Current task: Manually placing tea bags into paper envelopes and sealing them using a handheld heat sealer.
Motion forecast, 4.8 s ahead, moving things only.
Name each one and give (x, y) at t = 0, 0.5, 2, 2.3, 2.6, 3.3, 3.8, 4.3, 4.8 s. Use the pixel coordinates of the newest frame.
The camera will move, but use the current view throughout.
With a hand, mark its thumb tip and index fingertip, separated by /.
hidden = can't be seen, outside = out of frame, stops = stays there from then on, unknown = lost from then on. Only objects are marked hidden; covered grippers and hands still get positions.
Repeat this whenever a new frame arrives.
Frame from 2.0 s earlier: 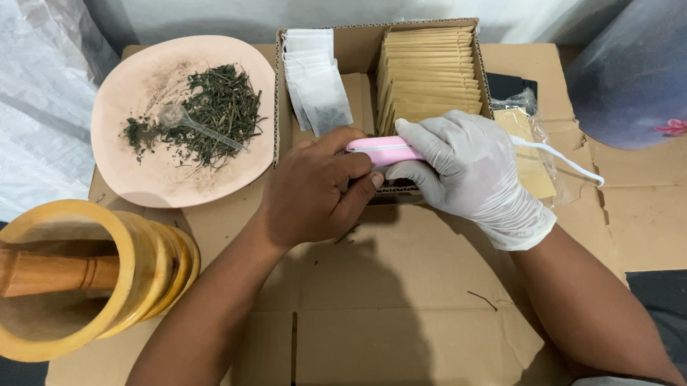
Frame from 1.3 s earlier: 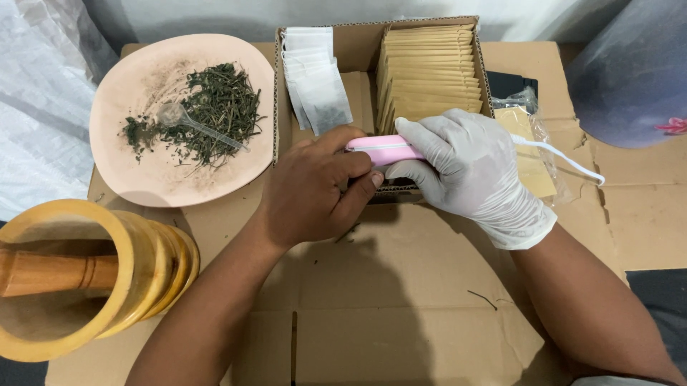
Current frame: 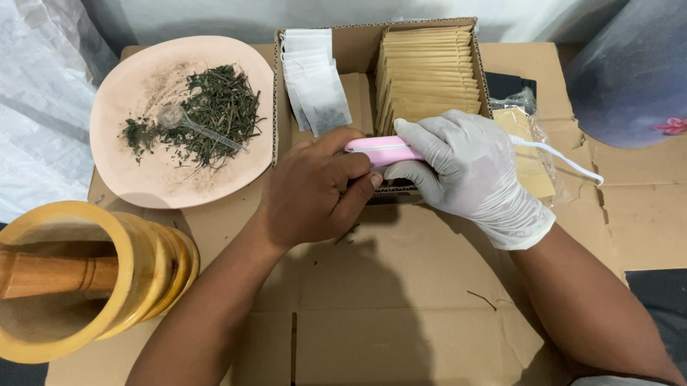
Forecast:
pink handheld heat sealer: (395, 150) (395, 150) (395, 150) (395, 150) (394, 148) (409, 136) (416, 218) (396, 262) (427, 258)
white tea bag: hidden hidden hidden hidden hidden (376, 140) (379, 161) stops
left hand: (375, 173)/(370, 178) (375, 174)/(370, 178) (375, 174)/(370, 177) (374, 174)/(370, 178) (379, 186)/(354, 184) (356, 160)/(347, 115) (359, 163)/(359, 156) (354, 161)/(355, 157) (356, 169)/(358, 160)
right hand: (389, 158)/(400, 123) (388, 160)/(400, 123) (389, 160)/(400, 123) (389, 160)/(400, 123) (391, 162)/(402, 120) (408, 156)/(418, 102) (405, 238)/(395, 193) (389, 270)/(422, 262) (409, 248)/(423, 238)

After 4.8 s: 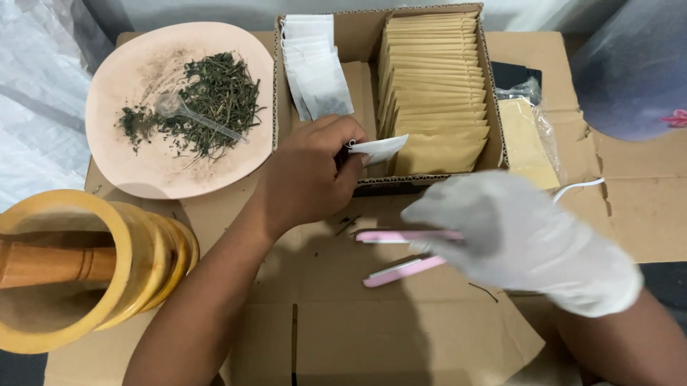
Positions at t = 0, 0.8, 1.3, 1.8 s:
white tea bag: (379, 149) (380, 150) (382, 150) (417, 150)
left hand: (358, 159)/(360, 150) (359, 159)/(363, 149) (362, 160)/(364, 155) (399, 150)/(398, 150)
right hand: (412, 239)/(427, 228) (475, 207)/(520, 190) (534, 166)/(515, 172) (539, 135)/(535, 144)

